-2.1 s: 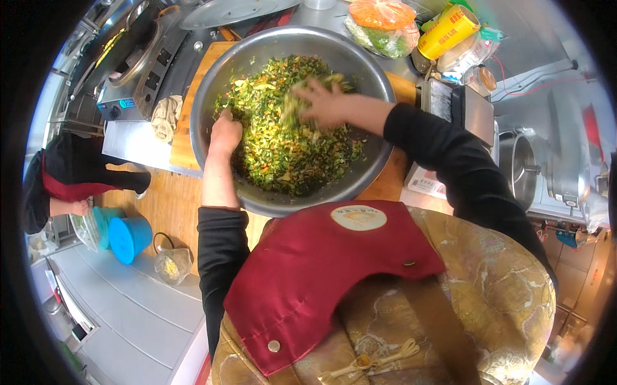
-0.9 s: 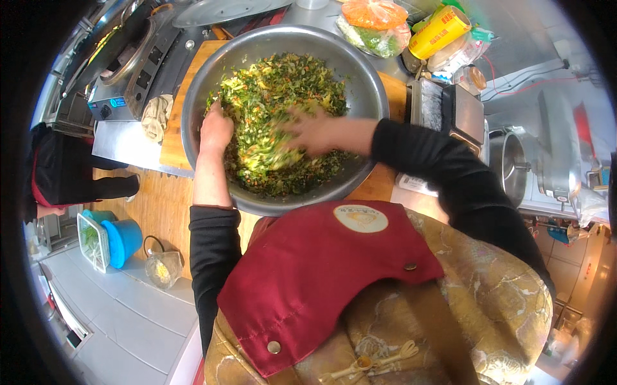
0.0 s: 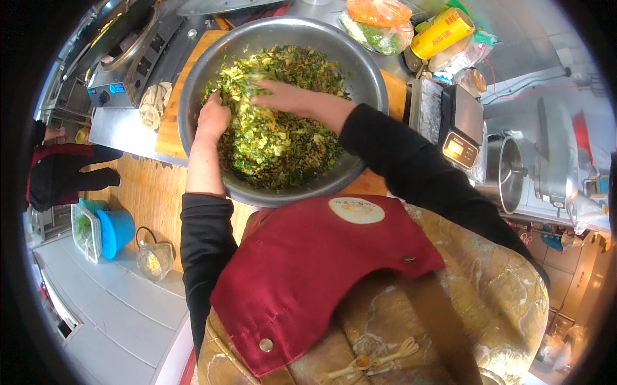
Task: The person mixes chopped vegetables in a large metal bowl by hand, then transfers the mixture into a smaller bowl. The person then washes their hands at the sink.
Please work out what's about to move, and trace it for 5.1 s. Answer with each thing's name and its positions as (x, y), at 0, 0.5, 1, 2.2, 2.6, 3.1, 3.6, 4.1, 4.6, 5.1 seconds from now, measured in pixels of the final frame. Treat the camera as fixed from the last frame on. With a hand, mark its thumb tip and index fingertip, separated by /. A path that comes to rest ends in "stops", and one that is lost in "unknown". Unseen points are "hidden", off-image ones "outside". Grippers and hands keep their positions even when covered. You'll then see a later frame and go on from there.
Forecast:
chopped vegetable mixture: (277, 116) (276, 114) (278, 115) (275, 126) (279, 123) (282, 121) (283, 119) (282, 121) (281, 129) (281, 122)
left hand: (220, 108)/(217, 93) (221, 109)/(217, 97) (281, 157)/(255, 113) (273, 79)/(244, 89) (272, 137)/(245, 126) (281, 158)/(269, 151) (255, 130)/(242, 130) (245, 102)/(241, 101) (241, 107)/(245, 96) (273, 135)/(264, 130)
right hand: (251, 108)/(250, 92) (255, 134)/(251, 115) (305, 149)/(292, 112) (285, 103)/(280, 84) (310, 136)/(307, 104) (310, 140)/(311, 134) (310, 113)/(307, 99) (296, 92)/(294, 92) (291, 104)/(286, 96) (291, 138)/(291, 109)

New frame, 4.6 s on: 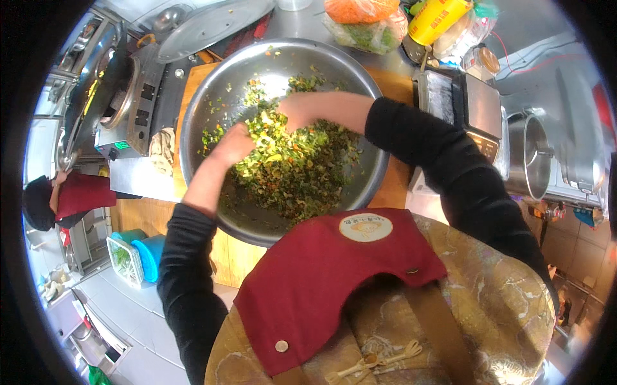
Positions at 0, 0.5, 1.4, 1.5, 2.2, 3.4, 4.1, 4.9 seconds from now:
left hand: (242, 144)/(246, 130) (279, 166)/(272, 158) (264, 180)/(250, 154) (264, 178)/(250, 152) (243, 163)/(230, 144) (266, 194)/(264, 172) (265, 133)/(269, 133) (255, 133)/(245, 132)
right hand: (292, 131)/(286, 120) (297, 167)/(294, 134) (315, 132)/(297, 114) (307, 122)/(291, 102) (287, 103)/(295, 86) (226, 155)/(224, 154) (279, 143)/(278, 133) (290, 127)/(300, 122)

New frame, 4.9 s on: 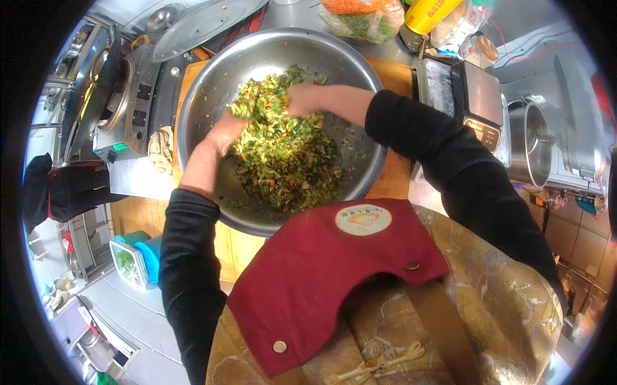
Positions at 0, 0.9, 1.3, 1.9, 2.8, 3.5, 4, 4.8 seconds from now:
chopped vegetable mixture: (284, 142) (280, 139) (278, 142) (281, 135) (282, 138) (280, 129) stops
left hand: (255, 125)/(245, 125) (287, 176)/(288, 175) (240, 140)/(244, 140) (274, 169)/(259, 152) (272, 153)/(277, 149) (260, 159)/(264, 151) (236, 158)/(235, 145) (266, 128)/(274, 131)
right hand: (290, 119)/(300, 113) (305, 178)/(304, 167) (296, 130)/(297, 130) (324, 140)/(300, 109) (293, 144)/(294, 137) (305, 142)/(305, 140) (260, 211)/(257, 199) (285, 148)/(290, 137)

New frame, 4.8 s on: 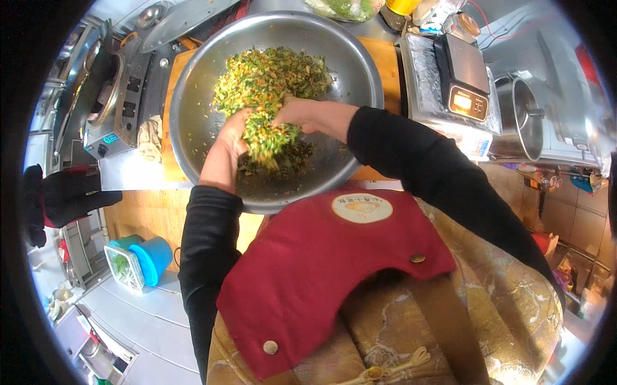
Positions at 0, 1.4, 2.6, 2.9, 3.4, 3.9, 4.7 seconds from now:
chopped vegetable mixture: (270, 106) (268, 114) (277, 119) (277, 116) stops
left hand: (254, 106)/(262, 110) (247, 103)/(254, 109) (260, 115)/(270, 118) (250, 118)/(252, 127) (244, 117)/(234, 121) (251, 106)/(258, 110) (240, 91)/(242, 80)
right hand: (273, 123)/(278, 115) (289, 102)/(289, 98) (282, 118)/(281, 116) (280, 109)/(289, 108) (297, 114)/(300, 116) (290, 103)/(291, 90) (292, 77)/(284, 71)

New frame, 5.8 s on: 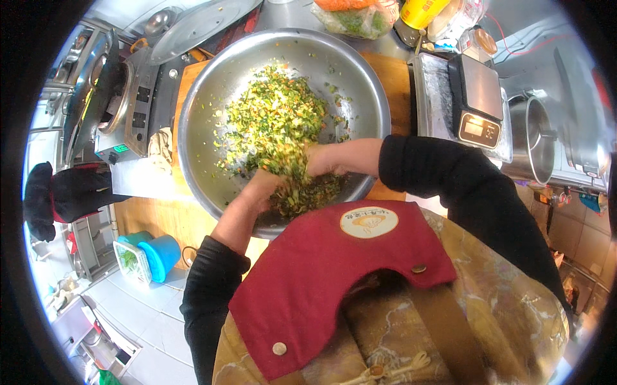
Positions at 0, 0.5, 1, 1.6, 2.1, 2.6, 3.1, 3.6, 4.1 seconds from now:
chopped vegetable mixture: (280, 135) (278, 135) (276, 135) (283, 128) (281, 127) (275, 119) (278, 125) (277, 120) (278, 131)
left hand: (286, 174)/(283, 166) (250, 126)/(243, 123) (248, 137)/(246, 137) (265, 126)/(256, 129) (277, 122)/(283, 118) (300, 155)/(306, 152) (285, 164)/(288, 162) (260, 136)/(254, 136) (259, 136)/(259, 135)
right hand: (306, 172)/(305, 164) (296, 109)/(303, 105) (294, 111)/(299, 109) (306, 98)/(308, 85) (283, 102)/(278, 95) (303, 146)/(300, 147) (317, 145)/(311, 145) (302, 111)/(301, 101) (293, 120)/(291, 120)

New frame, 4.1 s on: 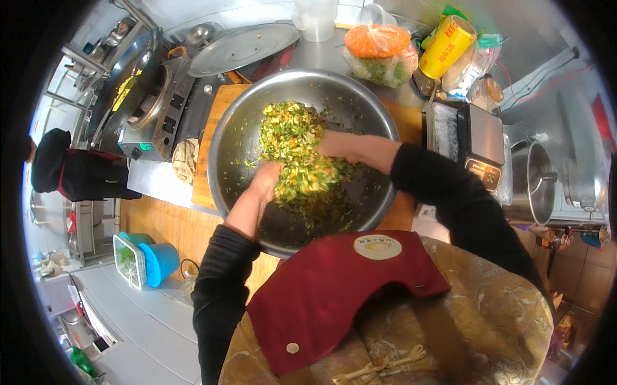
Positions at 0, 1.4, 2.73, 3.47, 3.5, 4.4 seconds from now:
left hand: (282, 164)/(282, 163) (309, 196)/(303, 185) (273, 144)/(279, 144) (283, 140)/(283, 141) (280, 145)/(279, 144) (290, 168)/(292, 166)
right hand: (316, 153)/(314, 154) (253, 191)/(253, 190) (307, 149)/(307, 148) (307, 137)/(308, 135) (310, 137)/(310, 137) (320, 148)/(315, 143)

